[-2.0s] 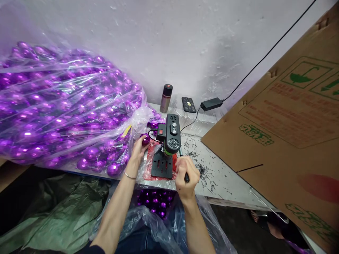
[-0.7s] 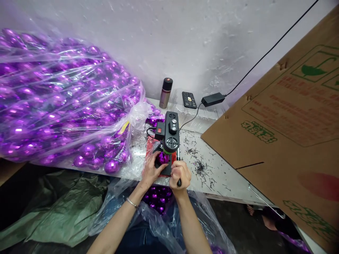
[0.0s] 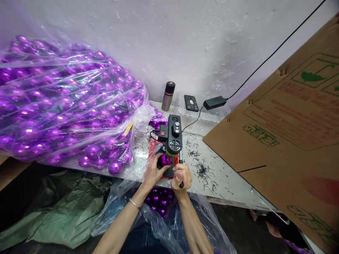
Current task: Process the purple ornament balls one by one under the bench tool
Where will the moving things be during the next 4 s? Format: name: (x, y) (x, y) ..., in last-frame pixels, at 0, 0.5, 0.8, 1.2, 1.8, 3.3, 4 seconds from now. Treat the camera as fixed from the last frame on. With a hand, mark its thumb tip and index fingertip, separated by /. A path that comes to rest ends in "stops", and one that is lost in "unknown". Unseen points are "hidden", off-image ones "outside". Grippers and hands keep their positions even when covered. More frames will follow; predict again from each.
purple ornament ball: (166, 160) (165, 159) (166, 185) hidden hidden hidden hidden
purple ornament ball: hidden hidden hidden hidden (148, 138) (165, 159) (166, 159)
black drill press lever: (181, 182) (185, 179) (188, 175) (186, 176) (190, 170) (182, 181) (181, 182)
left hand: (167, 164)/(162, 154) (168, 163)/(162, 152) (170, 192)/(164, 175) (149, 148)/(153, 144) (151, 137)/(149, 135) (167, 165)/(163, 153) (167, 165)/(163, 154)
right hand: (179, 173)/(173, 177) (183, 166)/(176, 174) (185, 159)/(179, 172) (183, 163)/(177, 174) (186, 157)/(181, 171) (181, 169)/(173, 176) (179, 173)/(172, 177)

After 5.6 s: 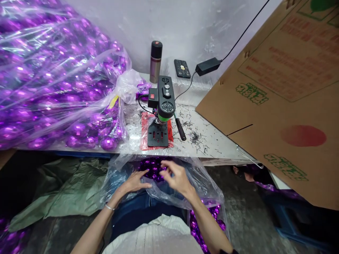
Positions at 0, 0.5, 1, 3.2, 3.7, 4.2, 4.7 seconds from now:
purple ornament ball: hidden hidden hidden hidden hidden (131, 119) (144, 133)
clear plastic collection bag: (160, 185) (157, 184) (153, 186) (155, 176) stops
large bag of purple ornaments: (58, 81) (58, 81) (58, 81) outside (29, 58) stops
left hand: (150, 186)/(148, 172) (148, 199)/(146, 206) (138, 197)/(140, 199) (70, 134)/(51, 137) (133, 129)/(144, 125) (135, 124)/(131, 113) (142, 132)/(142, 132)
right hand: (160, 172)/(159, 162) (167, 192)/(166, 195) (164, 203)/(163, 204) (105, 139)/(105, 123) (142, 176)/(133, 172) (154, 169)/(146, 165) (149, 172)/(142, 169)

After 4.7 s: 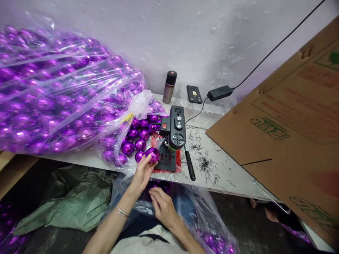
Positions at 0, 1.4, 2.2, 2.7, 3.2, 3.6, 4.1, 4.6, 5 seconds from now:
purple ornament ball: (153, 155) (167, 155) (168, 156) (167, 154) hidden hidden hidden hidden hidden
purple ornament ball: (140, 145) (140, 145) (140, 145) (140, 145) (140, 145) (146, 145) (151, 144) (145, 140) (161, 155)
black drill press lever: (190, 166) (189, 175) (183, 177) (195, 170) (191, 172) (190, 172) (190, 173) (193, 169) (192, 171)
left hand: (151, 154)/(151, 154) (171, 160)/(166, 148) (172, 160)/(166, 148) (170, 161)/(164, 148) (162, 211)/(160, 188) (147, 143)/(143, 139) (152, 148)/(154, 139) (145, 140)/(146, 136) (165, 159)/(160, 149)
right hand: (154, 197)/(147, 193) (182, 164)/(176, 164) (182, 171)/(176, 173) (188, 158)/(182, 168) stops

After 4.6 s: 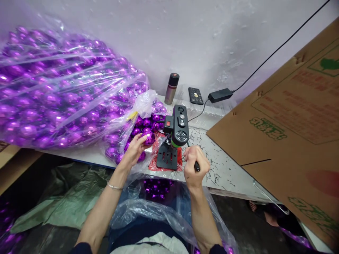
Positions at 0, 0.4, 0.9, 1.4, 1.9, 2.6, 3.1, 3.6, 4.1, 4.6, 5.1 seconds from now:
purple ornament ball: (148, 138) (163, 154) (170, 155) (162, 150) (163, 150) (168, 152) (169, 154) (169, 154) (169, 154) (169, 185) hidden
black drill press lever: (196, 164) (195, 167) (195, 168) (194, 169) (195, 168) (195, 169) (191, 172) (186, 174) (187, 172) (193, 169) (191, 170)
left hand: (148, 138)/(148, 134) (167, 157)/(162, 148) (173, 161)/(169, 149) (164, 151)/(161, 144) (164, 151)/(162, 146) (170, 157)/(167, 147) (173, 158)/(169, 147) (172, 158)/(168, 148) (172, 157)/(169, 147) (157, 154)/(156, 143) (153, 131)/(148, 131)
right hand: (190, 151)/(186, 164) (189, 153)/(184, 164) (189, 155)/(183, 164) (189, 156)/(183, 165) (189, 155)/(183, 164) (189, 156)/(183, 165) (187, 160)/(180, 167) (185, 167)/(178, 170) (186, 163)/(179, 169) (189, 157)/(182, 167) (187, 158)/(181, 167)

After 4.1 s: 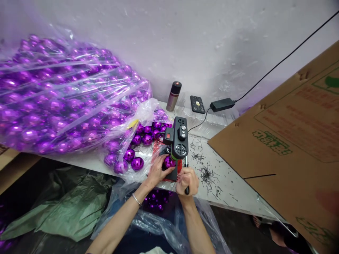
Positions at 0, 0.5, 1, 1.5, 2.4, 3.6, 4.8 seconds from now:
purple ornament ball: (169, 163) (167, 198) hidden hidden hidden hidden hidden
purple ornament ball: (147, 140) (147, 140) (151, 140) (151, 151) (166, 163) (170, 163) (169, 163)
black drill press lever: (187, 186) (193, 184) (191, 186) (197, 179) (195, 183) (194, 185) (185, 187)
left hand: (172, 167)/(169, 155) (157, 164)/(156, 151) (154, 138)/(148, 137) (148, 149)/(149, 142) (168, 165)/(165, 156) (172, 168)/(167, 156) (172, 168)/(168, 156)
right hand: (186, 176)/(179, 182) (189, 171)/(182, 181) (188, 171)/(181, 181) (190, 164)/(186, 176) (189, 168)/(184, 178) (188, 171)/(182, 180) (185, 177)/(178, 182)

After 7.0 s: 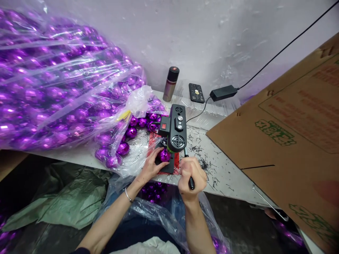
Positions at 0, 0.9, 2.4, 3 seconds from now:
black drill press lever: (191, 180) (184, 182) (182, 182) (194, 178)
right hand: (185, 165)/(179, 176) (182, 170)/(175, 176) (182, 174)/(174, 177) (188, 164)/(181, 175)

